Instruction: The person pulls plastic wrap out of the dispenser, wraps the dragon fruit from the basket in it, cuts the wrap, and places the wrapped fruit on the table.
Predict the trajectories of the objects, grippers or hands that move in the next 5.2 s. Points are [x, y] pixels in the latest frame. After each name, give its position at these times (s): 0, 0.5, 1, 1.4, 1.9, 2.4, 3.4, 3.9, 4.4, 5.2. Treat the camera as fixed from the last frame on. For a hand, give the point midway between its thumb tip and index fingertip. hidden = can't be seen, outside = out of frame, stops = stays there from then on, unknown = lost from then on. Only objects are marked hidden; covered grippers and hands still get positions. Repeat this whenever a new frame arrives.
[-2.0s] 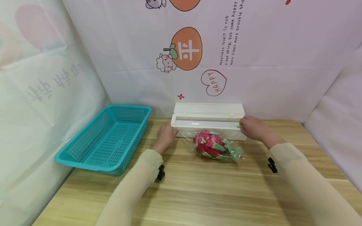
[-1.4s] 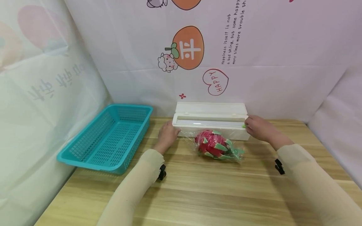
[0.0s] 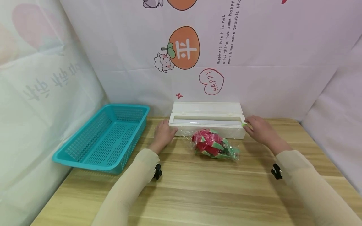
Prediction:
left hand: [177, 125] [179, 124] [186, 126] [190, 127] [188, 127] [188, 127] [188, 134] [189, 136] [202, 136] [204, 136]
right hand: [248, 124] [250, 125] [242, 128] [241, 128] [242, 128] [243, 130] [240, 144] [241, 145] [229, 141] [222, 146]

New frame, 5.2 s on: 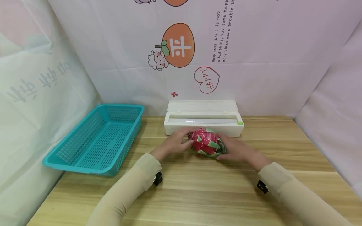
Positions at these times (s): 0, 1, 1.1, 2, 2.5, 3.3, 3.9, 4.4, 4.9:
pink dragon fruit: [206, 143] [206, 149] stops
sheet of clear plastic wrap: [208, 141] [207, 147] [206, 148] stops
left hand: [200, 135] [195, 139] [195, 139] [190, 136] [193, 141] [192, 141] [192, 146] [189, 148] [190, 144]

